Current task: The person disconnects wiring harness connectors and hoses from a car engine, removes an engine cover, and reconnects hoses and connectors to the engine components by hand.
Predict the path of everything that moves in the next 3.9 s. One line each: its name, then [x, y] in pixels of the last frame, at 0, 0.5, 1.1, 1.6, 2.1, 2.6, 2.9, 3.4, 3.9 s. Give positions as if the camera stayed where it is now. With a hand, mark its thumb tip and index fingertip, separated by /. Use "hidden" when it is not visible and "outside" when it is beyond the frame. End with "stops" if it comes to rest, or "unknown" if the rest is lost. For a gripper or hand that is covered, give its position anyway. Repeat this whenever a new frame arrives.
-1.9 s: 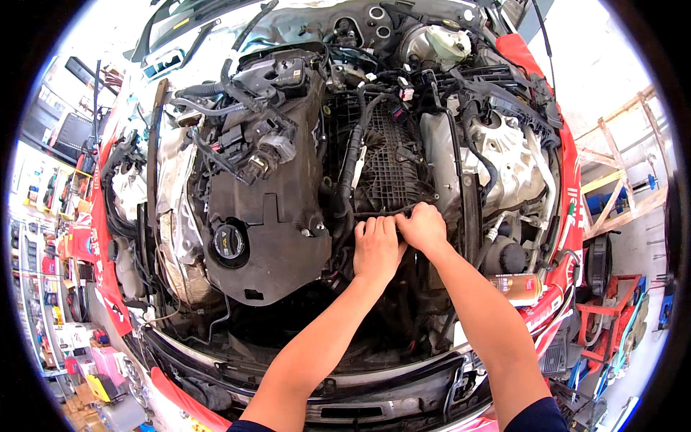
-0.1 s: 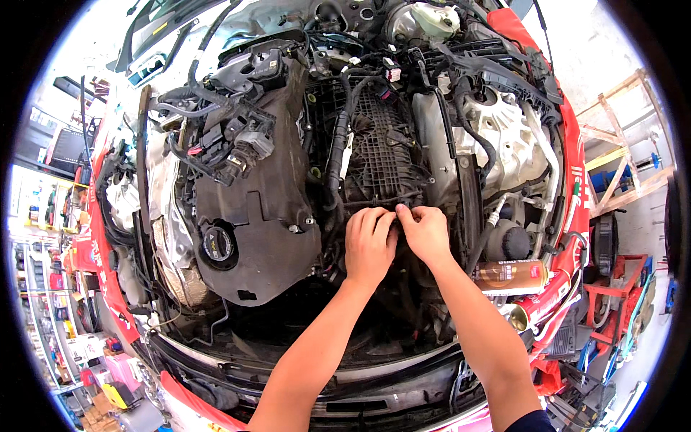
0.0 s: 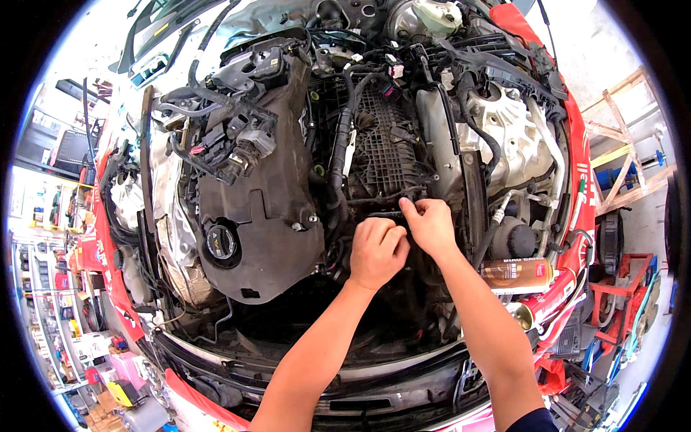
black hose assembly with valve: [253, 144] [253, 144] [283, 189] [404, 292] [399, 261] [401, 243] [403, 240] stops
left hand: [400, 235]/[401, 232] [335, 235]/[321, 225] [251, 205]/[255, 203] [370, 287]/[372, 283] [401, 293]/[402, 283] [403, 276]/[404, 263] [408, 269]/[410, 257] [403, 268]/[405, 248] [402, 279]/[405, 249]
right hand: [403, 200]/[418, 218] [423, 225]/[419, 222] [440, 320]/[444, 294] [410, 309]/[425, 263] [412, 257]/[408, 242] [417, 228]/[410, 224] [423, 219]/[422, 215] [420, 214]/[414, 210] [415, 218]/[414, 214]

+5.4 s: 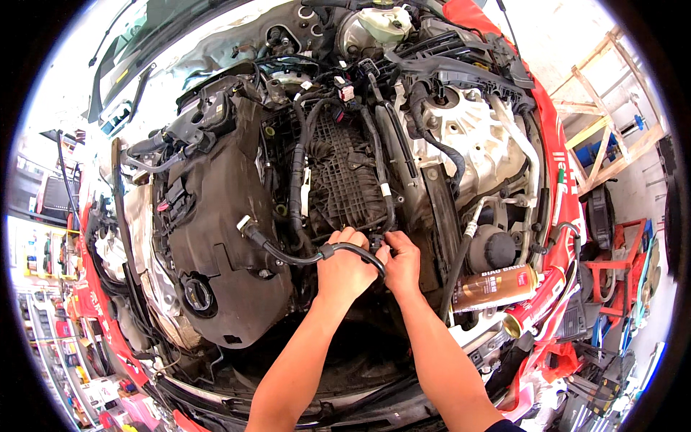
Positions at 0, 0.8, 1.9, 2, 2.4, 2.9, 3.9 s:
black hose assembly with valve: [375, 248] [368, 256] [367, 255] [367, 255] [368, 257] [372, 257] [366, 267]
left hand: [383, 249]/[362, 252] [377, 235]/[376, 224] [381, 245]/[375, 231] [381, 245]/[376, 231] [368, 239]/[364, 229] [368, 231]/[361, 222] [355, 276]/[343, 262]
right hand: [383, 245]/[385, 231] [375, 248]/[365, 233] [385, 252]/[385, 231] [386, 253]/[385, 232] [377, 254]/[379, 228] [394, 246]/[394, 236] [376, 255]/[369, 266]

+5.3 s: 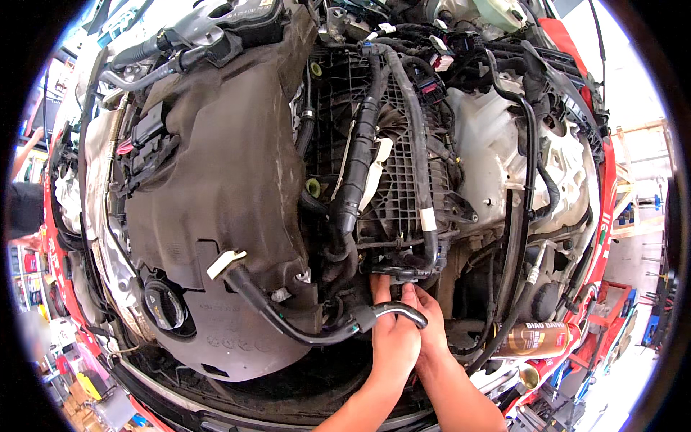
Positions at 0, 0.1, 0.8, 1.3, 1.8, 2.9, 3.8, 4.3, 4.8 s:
black hose assembly with valve: [402, 294] [400, 293] [402, 294] [401, 294] [404, 298] [414, 291] [439, 278] [431, 279] [435, 283]
left hand: [410, 289]/[387, 271] [410, 289]/[386, 269] [419, 300]/[388, 277] [414, 299]/[391, 278] [417, 309]/[393, 286] [437, 320]/[406, 291] [426, 295]/[423, 261] [420, 298]/[426, 264] [428, 292]/[425, 267]
right hand: [409, 282]/[395, 288] [409, 282]/[397, 287] [409, 280]/[395, 287] [409, 285]/[394, 291] [408, 290]/[397, 294] [424, 283]/[408, 278] [408, 273]/[395, 267] [428, 307]/[438, 267] [433, 308]/[425, 305]

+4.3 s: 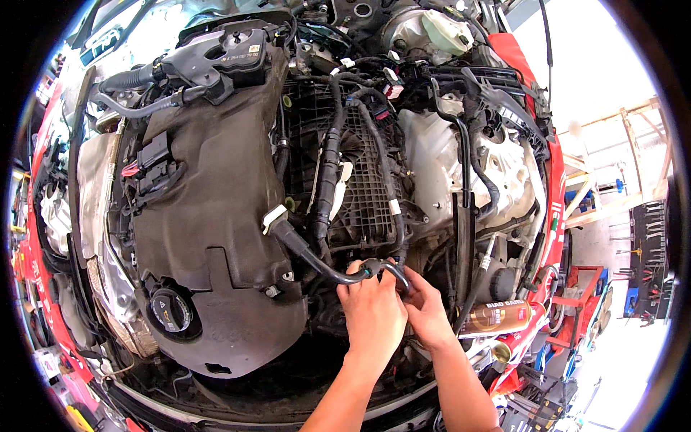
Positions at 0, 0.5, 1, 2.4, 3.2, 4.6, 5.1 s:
black hose assembly with valve: [395, 276] [399, 280] [392, 282] [387, 274] [387, 266] [363, 263] [383, 271]
left hand: [388, 292]/[389, 263] [394, 286]/[389, 266] [393, 285]/[387, 250] [389, 285]/[381, 257] [387, 280]/[382, 253] [369, 262]/[375, 243] [390, 274]/[386, 256]
right hand: [396, 301]/[401, 266] [401, 302]/[394, 300] [392, 301]/[389, 298] [391, 241]/[403, 248] [385, 234]/[398, 237] [370, 219]/[378, 223] [397, 220]/[402, 225]

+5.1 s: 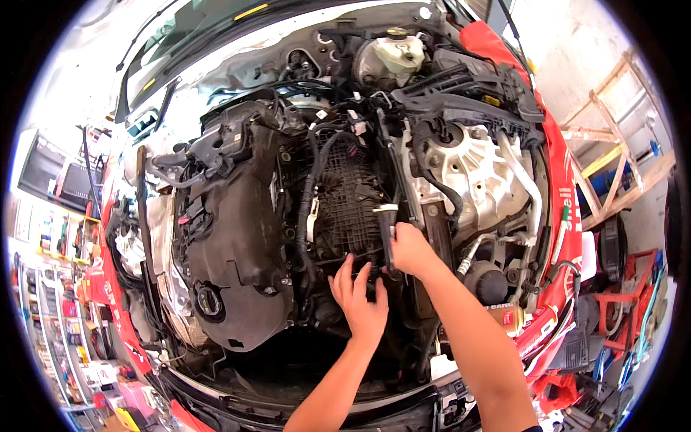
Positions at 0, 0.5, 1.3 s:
black hose assembly with valve: [374, 281] [371, 295] [373, 295]
left hand: [378, 283]/[369, 267] [362, 294]/[373, 296] [379, 298]/[375, 296]
right hand: [386, 236]/[395, 239] [390, 237]/[399, 244] [417, 238]/[429, 244]

